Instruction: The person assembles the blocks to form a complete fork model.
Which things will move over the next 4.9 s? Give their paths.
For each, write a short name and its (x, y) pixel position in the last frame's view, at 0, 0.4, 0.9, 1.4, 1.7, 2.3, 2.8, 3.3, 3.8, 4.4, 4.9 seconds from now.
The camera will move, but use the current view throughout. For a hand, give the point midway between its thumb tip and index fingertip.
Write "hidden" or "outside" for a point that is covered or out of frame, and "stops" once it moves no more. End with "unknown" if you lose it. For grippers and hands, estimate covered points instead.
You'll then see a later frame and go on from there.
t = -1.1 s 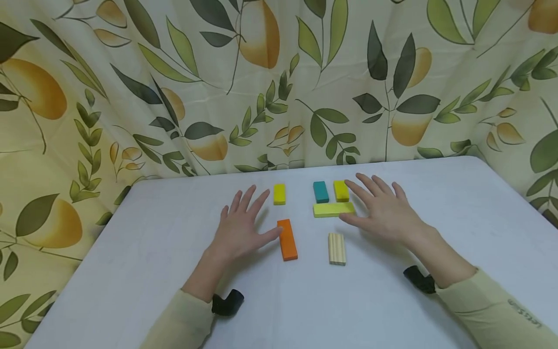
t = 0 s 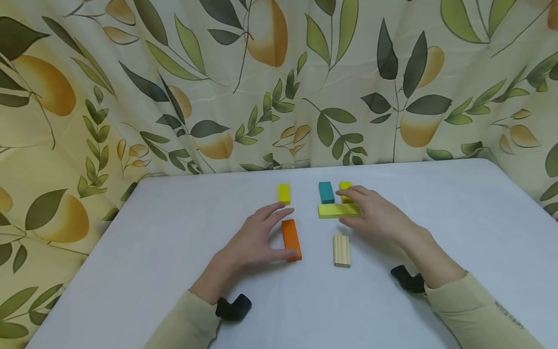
long orange block: (291, 239) (291, 239) (292, 240) (292, 239) (292, 238) (296, 237) (303, 236) (311, 238) (318, 240) stops
long lime-yellow block: (338, 210) (338, 210) (338, 210) (338, 210) (338, 209) (334, 207) (327, 207) (320, 207) (317, 209) stops
left hand: (305, 230) (306, 236) (303, 242) (301, 243) (302, 243) (306, 241) (313, 240) (321, 241) (329, 244) (329, 246) (331, 247)
right hand: (346, 207) (350, 209) (357, 212) (358, 211) (359, 210) (355, 208) (348, 208) (341, 208) stops

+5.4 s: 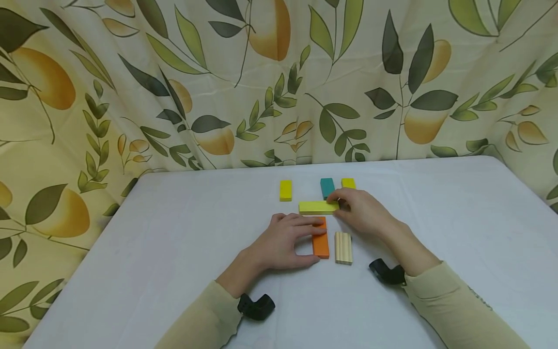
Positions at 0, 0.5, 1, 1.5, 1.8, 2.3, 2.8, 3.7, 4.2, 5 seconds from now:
left hand: (332, 244) (332, 242) (332, 241) (332, 241) (332, 241) (332, 241) (333, 242) (332, 239) (324, 226) (324, 217)
right hand: (341, 209) (341, 209) (342, 210) (342, 210) (342, 211) (342, 211) (342, 211) (342, 210) (345, 205) (354, 217)

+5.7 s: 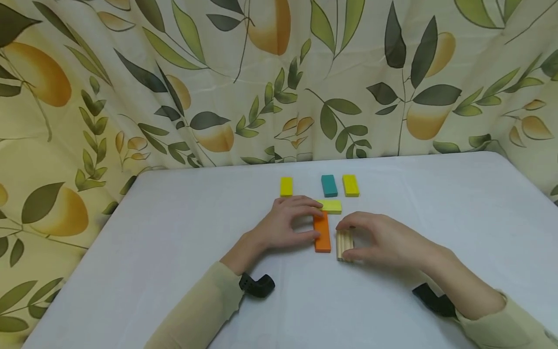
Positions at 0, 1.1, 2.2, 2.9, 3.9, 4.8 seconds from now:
striped natural wood block: (345, 244) (345, 245) (340, 246) (337, 255) (331, 270) (331, 275)
right hand: (349, 244) (352, 250) (347, 251) (343, 260) (339, 274) (343, 279)

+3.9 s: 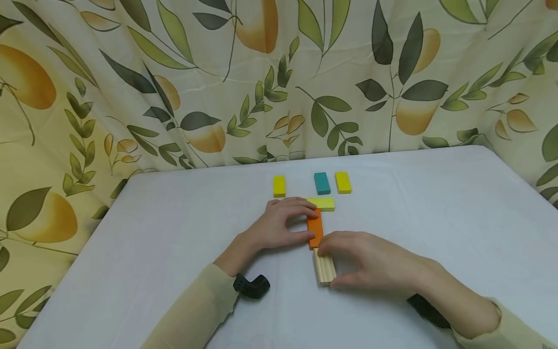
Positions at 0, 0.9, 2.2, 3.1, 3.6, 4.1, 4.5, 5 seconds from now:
right hand: (333, 270) (336, 275) (332, 268) (331, 268) (332, 267) (338, 247) (339, 234) (342, 209)

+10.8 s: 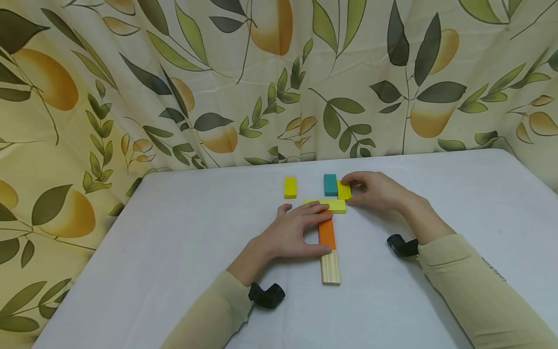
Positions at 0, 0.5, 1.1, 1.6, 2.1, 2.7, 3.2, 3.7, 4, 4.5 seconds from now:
right hand: (353, 192) (353, 191) (350, 182) (341, 181) (337, 184) (336, 185) (334, 184) stops

